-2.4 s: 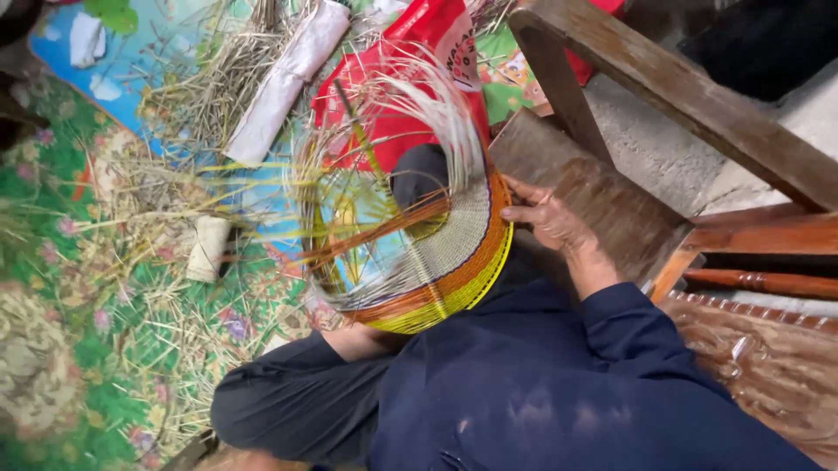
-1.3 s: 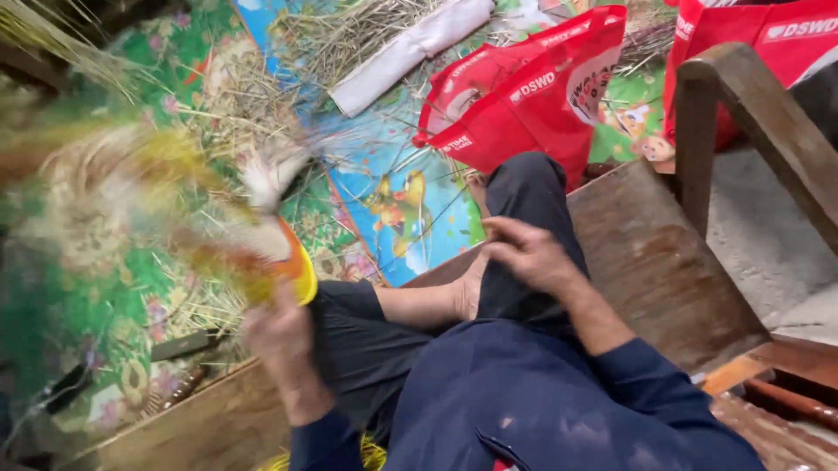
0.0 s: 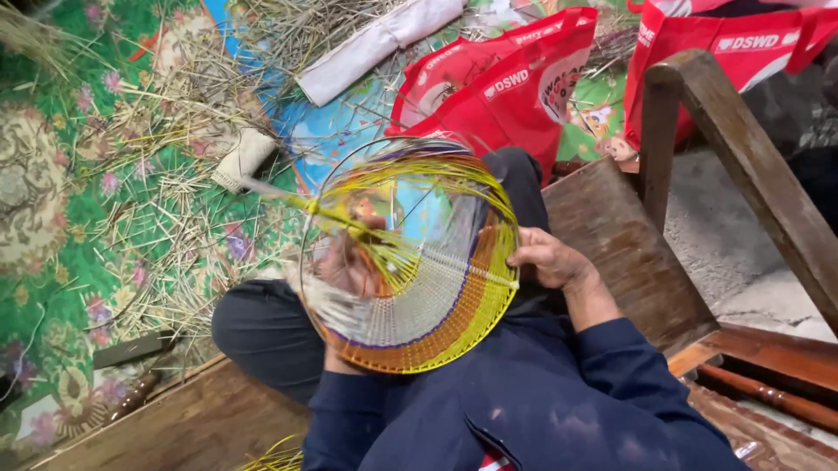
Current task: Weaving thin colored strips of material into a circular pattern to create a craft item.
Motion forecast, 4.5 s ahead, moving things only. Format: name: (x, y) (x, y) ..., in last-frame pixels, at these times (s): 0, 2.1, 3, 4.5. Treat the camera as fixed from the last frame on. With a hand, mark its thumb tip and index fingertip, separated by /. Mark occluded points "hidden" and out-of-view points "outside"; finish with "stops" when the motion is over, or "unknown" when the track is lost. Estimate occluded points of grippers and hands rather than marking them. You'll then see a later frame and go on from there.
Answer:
yellow, orange and white woven fan on a hoop: (412, 281) (373, 286) (379, 287) (403, 299)
left hand: (339, 238)/(354, 223) outside (367, 279)/(362, 292) (432, 267)/(415, 275)
right hand: (509, 261)/(498, 246) (409, 247)/(410, 230) (336, 244)/(329, 243) (450, 277)/(451, 275)

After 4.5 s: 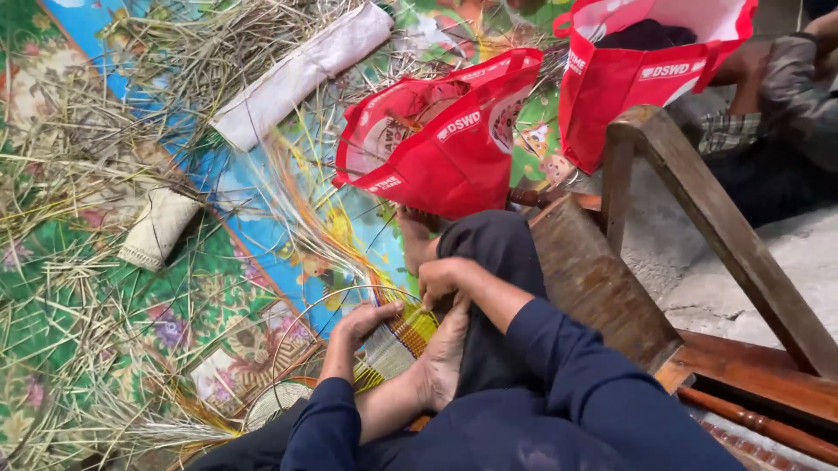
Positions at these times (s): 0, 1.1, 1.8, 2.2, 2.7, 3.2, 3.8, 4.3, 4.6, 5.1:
yellow, orange and white woven fan on a hoop: (382, 343) (397, 341) (363, 319) (369, 326) (371, 329) stops
left hand: (411, 306)/(388, 308) (292, 238)/(289, 240) (351, 335)/(326, 326) (359, 345)/(348, 334) (364, 341)/(352, 335) (358, 338)/(349, 334) (347, 345)/(348, 343) stops
right hand: (429, 309)/(429, 305) (407, 297)/(408, 289) (411, 301)/(411, 288) (409, 301)/(410, 291) (414, 305)/(415, 293) (418, 307)/(418, 295) stops

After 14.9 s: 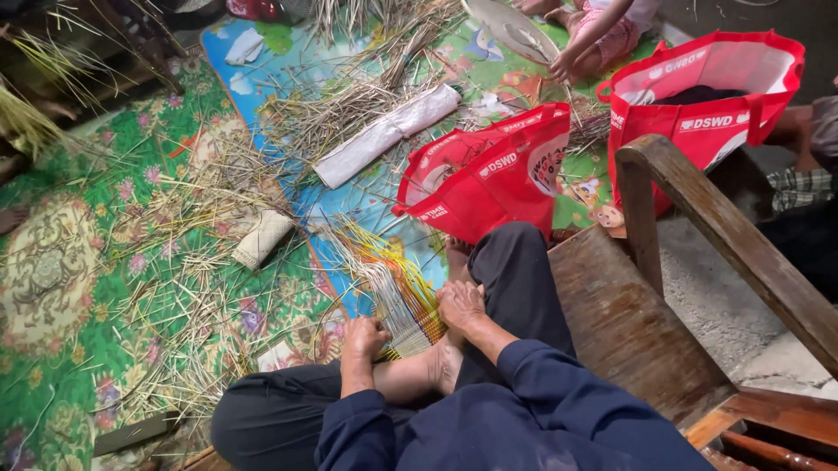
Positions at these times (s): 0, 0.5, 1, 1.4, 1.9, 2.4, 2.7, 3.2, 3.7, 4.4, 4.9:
left hand: (388, 335)/(383, 338) (383, 335)/(384, 337) (382, 335)/(384, 337) (381, 335)/(384, 338) (381, 335)/(385, 338) (382, 334)/(386, 337) (384, 334)/(387, 337) (381, 333)/(384, 335) stops
right hand: (445, 294)/(445, 307) (440, 302)/(446, 306) (440, 310)/(444, 308) (435, 305)/(438, 310) (435, 298)/(435, 308) (427, 299)/(432, 310) (427, 308)/(428, 315) (419, 314)/(425, 312) (416, 313)/(416, 312) stops

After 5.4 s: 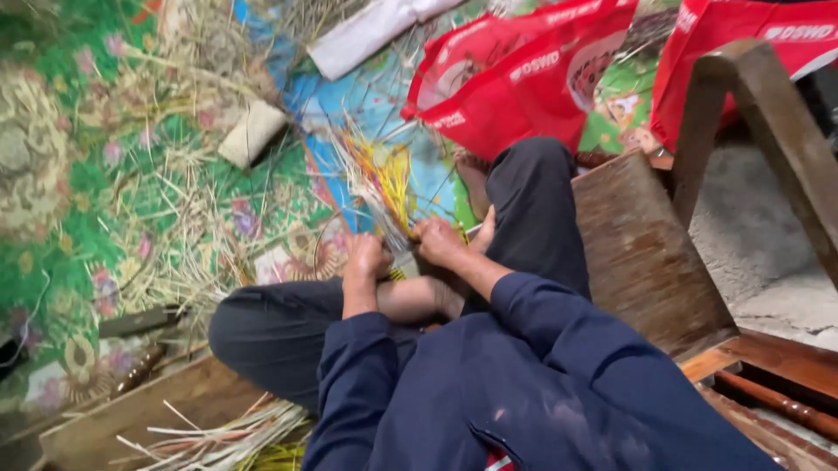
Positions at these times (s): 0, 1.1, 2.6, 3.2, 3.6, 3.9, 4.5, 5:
yellow, orange and white woven fan on a hoop: (399, 249) (393, 254) (405, 252) (418, 245) (438, 231) (446, 234) (427, 245) (416, 256)
left hand: (381, 254)/(382, 251) (377, 255)/(381, 251) (399, 239)/(396, 230) (376, 136)/(377, 133) (309, 51)/(311, 52) (257, 43)/(233, 51) (399, 190)/(410, 172) (471, 269)/(467, 243)
right hand: (422, 241)/(418, 238) (411, 246)/(410, 245) (389, 239)/(393, 229) (521, 324)/(508, 323) (637, 302)/(607, 274) (672, 313)/(676, 311) (610, 200)/(622, 181) (455, 224)/(454, 229)

